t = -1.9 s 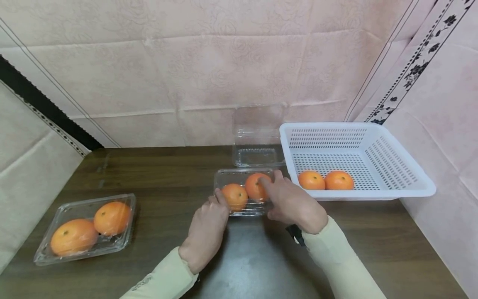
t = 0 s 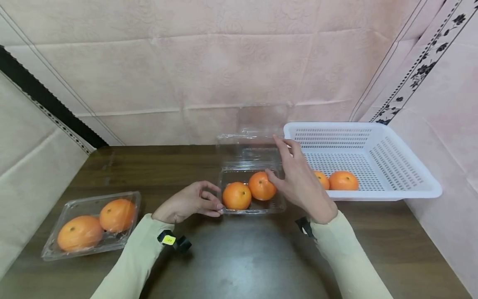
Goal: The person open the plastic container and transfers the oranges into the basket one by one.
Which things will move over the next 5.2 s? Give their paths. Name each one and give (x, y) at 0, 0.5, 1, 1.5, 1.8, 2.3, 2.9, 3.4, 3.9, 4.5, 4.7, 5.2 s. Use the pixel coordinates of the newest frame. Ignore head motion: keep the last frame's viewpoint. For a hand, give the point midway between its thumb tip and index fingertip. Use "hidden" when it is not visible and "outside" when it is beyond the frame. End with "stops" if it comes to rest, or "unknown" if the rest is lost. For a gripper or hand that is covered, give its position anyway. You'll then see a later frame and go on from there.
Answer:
orange: (262, 186) (262, 186) (262, 186) (263, 185) (263, 185) (262, 185) (262, 185) (262, 185) (265, 185) (270, 184) (271, 183) (275, 181)
right hand: (268, 154) (266, 162) (261, 175) (259, 184) (256, 186) (257, 188) (257, 191) (258, 189) (260, 190) (265, 189) (266, 189) (270, 187)

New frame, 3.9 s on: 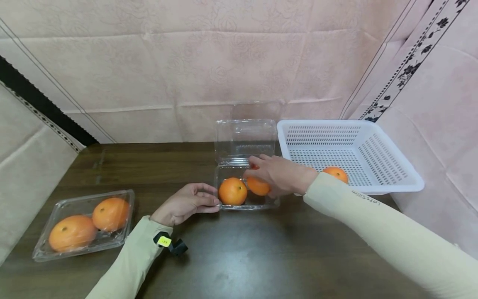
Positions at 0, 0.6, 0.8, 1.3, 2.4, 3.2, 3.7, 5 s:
orange: (259, 182) (264, 181) (265, 180) (269, 178) (278, 169) (286, 162) (291, 158) (300, 153)
right hand: (254, 187) (259, 186) (260, 186) (264, 184) (274, 173) (283, 166) (288, 163) (296, 158)

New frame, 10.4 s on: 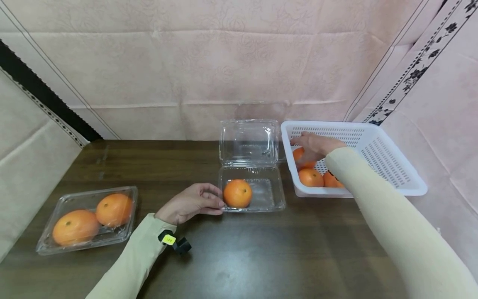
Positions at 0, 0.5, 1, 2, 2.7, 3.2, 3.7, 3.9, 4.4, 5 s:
right hand: (290, 157) (296, 154) (296, 152) (295, 159) (290, 159) (281, 162) (273, 166) (268, 168) (258, 173) (248, 177)

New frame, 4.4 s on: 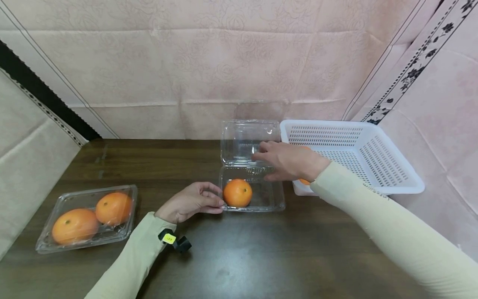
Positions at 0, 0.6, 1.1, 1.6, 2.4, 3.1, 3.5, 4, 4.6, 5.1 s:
orange: (238, 193) (238, 193) (238, 193) (237, 193) (237, 192) (238, 192) (238, 192) (240, 191) (243, 189) (247, 186)
right hand: (258, 171) (248, 176) (241, 182) (236, 189) (232, 191) (234, 195) (234, 196) (236, 196) (238, 193) (242, 190)

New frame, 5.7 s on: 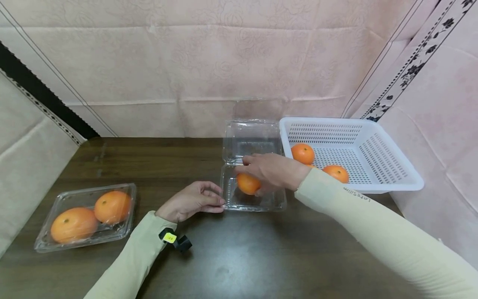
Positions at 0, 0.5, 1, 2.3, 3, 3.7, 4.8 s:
orange: (249, 182) (252, 180) (256, 176) (268, 166) (275, 160) (283, 154) (301, 149)
right hand: (243, 185) (247, 184) (251, 181) (263, 170) (270, 165) (280, 157) (295, 153)

